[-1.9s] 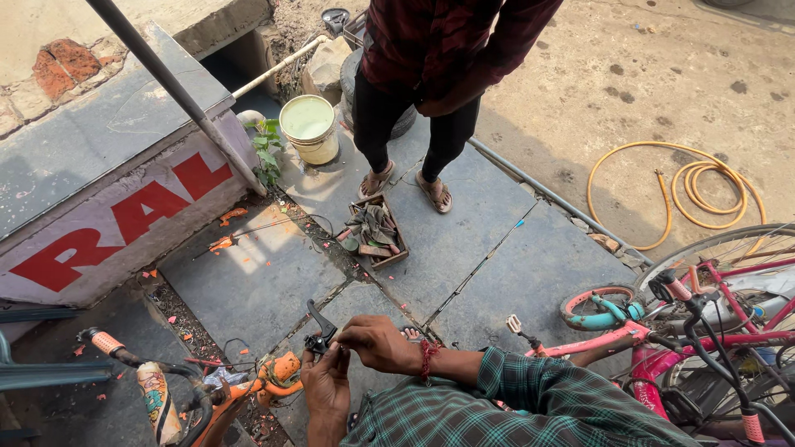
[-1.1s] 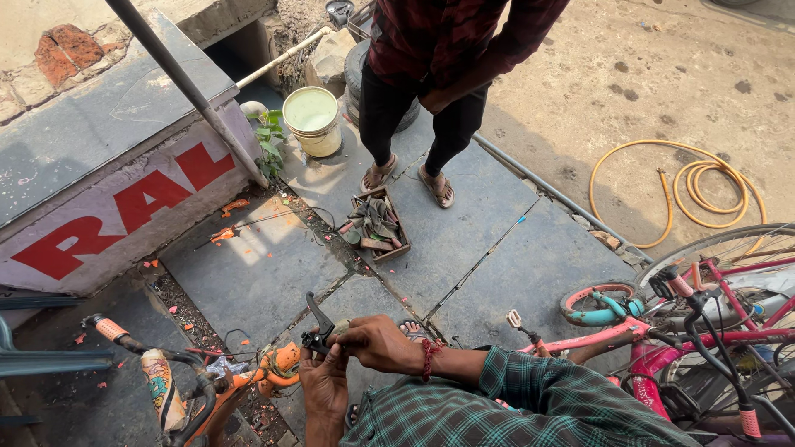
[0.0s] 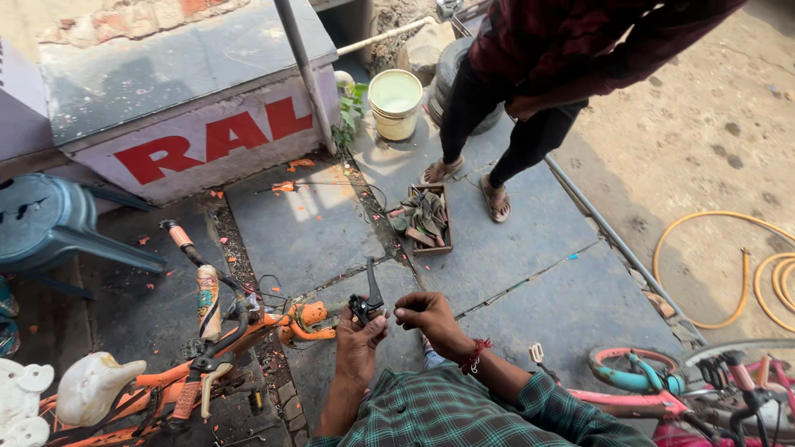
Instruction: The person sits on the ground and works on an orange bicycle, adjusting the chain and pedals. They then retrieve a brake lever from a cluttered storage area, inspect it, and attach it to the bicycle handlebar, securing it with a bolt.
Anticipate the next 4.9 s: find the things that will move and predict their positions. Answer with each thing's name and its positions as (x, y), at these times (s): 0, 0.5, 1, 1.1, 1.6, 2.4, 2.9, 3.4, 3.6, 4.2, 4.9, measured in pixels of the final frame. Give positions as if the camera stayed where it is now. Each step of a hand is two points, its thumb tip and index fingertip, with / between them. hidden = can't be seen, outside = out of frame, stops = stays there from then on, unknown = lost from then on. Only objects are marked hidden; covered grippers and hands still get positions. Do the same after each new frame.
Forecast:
black brake lever: (369, 303) (347, 300) (347, 304) (347, 304) (343, 300) (347, 295) (342, 299) (352, 308) (348, 309) (335, 342) (326, 356)
small silver bolt: (385, 315) (368, 315) (366, 319) (366, 320) (363, 318) (371, 311) (371, 313) (376, 320) (373, 320) (357, 350) (354, 361)
small metal nut: (400, 313) (408, 294) (403, 304) (402, 304) (393, 293) (380, 307) hidden hidden hidden hidden hidden
left hand: (379, 318)/(367, 300) (361, 322)/(347, 299) (354, 323)/(342, 300) (354, 323)/(342, 300) (350, 320)/(340, 297) (355, 311)/(344, 293) (359, 309)/(340, 296) (366, 314)/(349, 304) (362, 314)/(346, 305) (349, 344)/(336, 338) (341, 355)/(324, 351)
right hand: (398, 312)/(395, 308) (417, 298)/(410, 289) (411, 307)/(404, 297) (411, 308)/(403, 298) (400, 298)/(391, 286) (382, 315)/(377, 305) (380, 315)/(374, 304) (379, 311)/(383, 309) (376, 313)/(375, 311) (361, 346)/(354, 349) (363, 381)/(360, 350)

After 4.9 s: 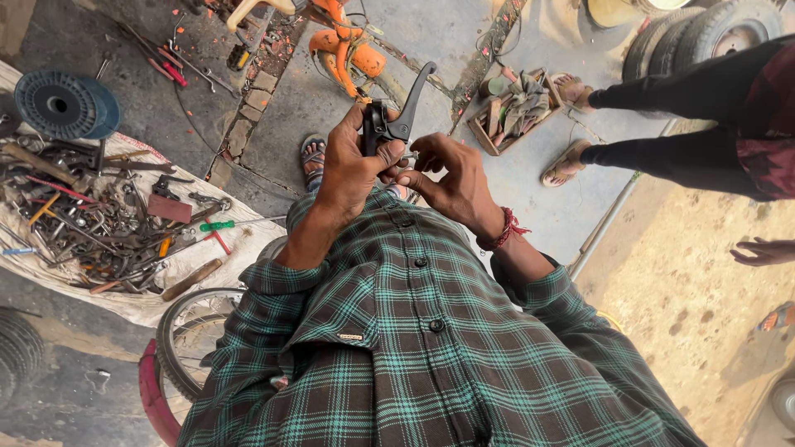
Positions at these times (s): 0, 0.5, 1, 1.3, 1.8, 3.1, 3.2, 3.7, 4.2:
black brake lever: (391, 125) (393, 131) (394, 134) (388, 130) (383, 129) (415, 122) (414, 121) (419, 119) (421, 123)
left hand: (405, 142)/(393, 118) (404, 147)/(391, 127) (404, 162)/(393, 129) (403, 162)/(390, 124) (395, 157)/(382, 124) (417, 151)/(418, 121) (417, 150)/(418, 119) (418, 148)/(422, 117) (422, 153)/(427, 124)
right hand: (398, 183)/(418, 156) (401, 183)/(418, 158) (414, 173)/(417, 163) (408, 181)/(415, 158) (406, 168)/(406, 156) (432, 166)/(432, 167) (432, 167)/(437, 164) (425, 174)/(437, 167) (437, 178)/(448, 170)

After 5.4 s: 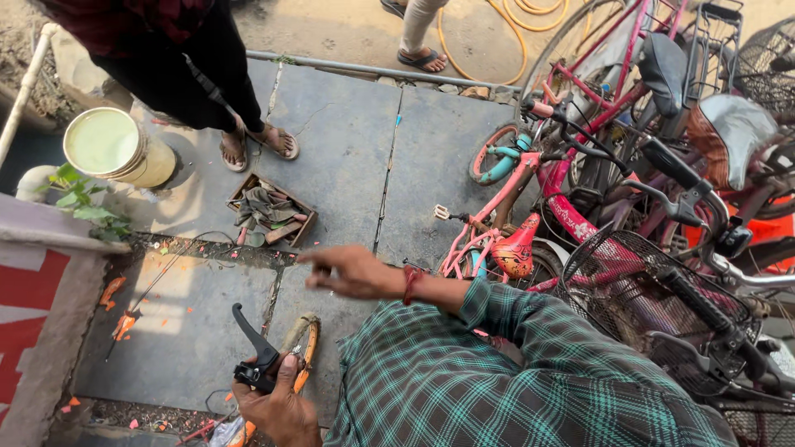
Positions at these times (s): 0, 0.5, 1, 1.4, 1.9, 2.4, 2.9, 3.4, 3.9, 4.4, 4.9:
black brake lever: (260, 364) (246, 322) (252, 307) (249, 323) (246, 379) (289, 419) outside outside outside outside outside
cylindrical pleated air filter: hidden hidden (488, 12) (461, 36) (322, 246) (294, 274) outside outside outside outside outside
left hand: (289, 358)/(262, 360) (271, 322)/(245, 319) (275, 306)/(249, 302) (271, 320)/(248, 322) (265, 385)/(246, 381) (289, 417)/(293, 413) outside outside outside outside outside
right hand: (319, 271)/(311, 253) (544, 91)/(526, 91) (497, 10)/(539, 10) (479, 47)/(525, 36) (333, 208)/(339, 188) (297, 252)/(278, 222) outside outside outside outside outside

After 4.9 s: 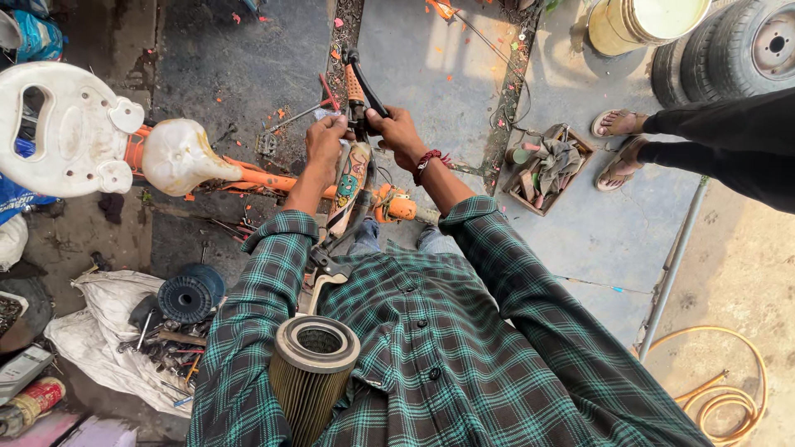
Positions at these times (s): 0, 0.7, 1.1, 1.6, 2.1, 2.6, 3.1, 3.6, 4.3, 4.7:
black brake lever: (370, 118) (373, 122) (375, 125) (376, 118) (379, 121) (381, 119) (380, 108) (382, 108) (388, 117) (392, 115)
cylindrical pleated air filter: (312, 375) (309, 363) (314, 358) (318, 356) (316, 356) (316, 351) hidden hidden hidden hidden
left hand: (347, 112)/(356, 118) (358, 102)/(367, 108) (355, 99)/(368, 106) (355, 92)/(368, 103) (356, 95)/(369, 106) (362, 95)/(373, 106) (362, 137)/(376, 116) (369, 107)/(385, 111) (377, 99)/(391, 110) (378, 101)/(388, 105)
right hand: (361, 100)/(359, 108) (377, 89)/(368, 92) (381, 98)/(373, 101) (384, 92)/(379, 96) (385, 98)/(380, 102) (395, 103)/(394, 104) (347, 150)/(348, 130) (341, 145)/(348, 137) (356, 146)/(358, 133) (358, 148)/(363, 140)

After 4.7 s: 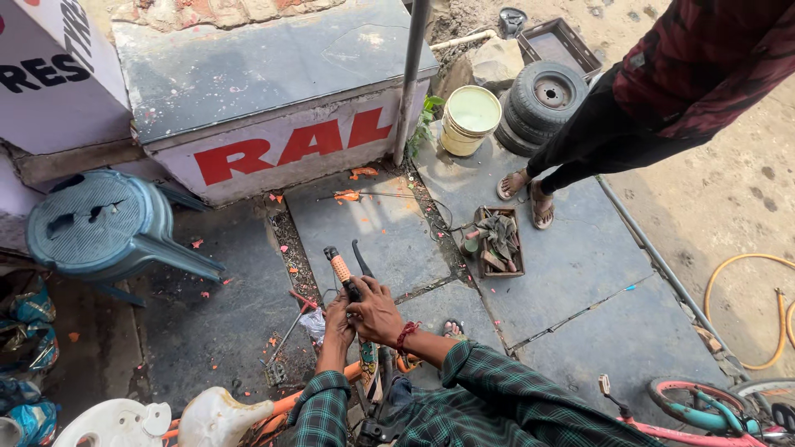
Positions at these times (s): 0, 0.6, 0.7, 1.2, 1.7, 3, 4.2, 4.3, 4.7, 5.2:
right hand: (352, 321)/(352, 312) (345, 330)/(344, 318) (345, 327)/(348, 319) (350, 324)/(345, 316) (346, 321)/(333, 309) (349, 324)/(347, 319) (355, 324)/(355, 319) stops

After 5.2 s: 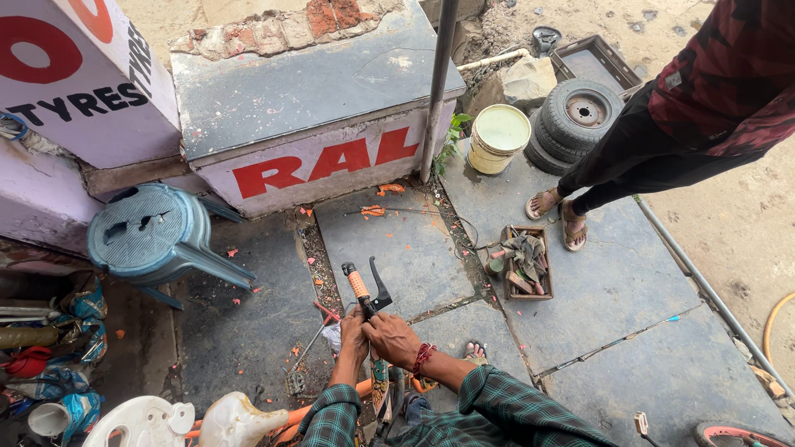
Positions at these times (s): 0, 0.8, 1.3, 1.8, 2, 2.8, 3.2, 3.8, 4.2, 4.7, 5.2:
right hand: (373, 339)/(373, 333) (374, 337)/(375, 331) (373, 336)/(377, 332) (372, 335)/(376, 331) (370, 341)/(372, 334) (369, 332)/(374, 333) (370, 334)/(374, 335) (424, 329)/(420, 323) (430, 323)/(426, 314) (411, 308)/(414, 310) (402, 306)/(394, 307)

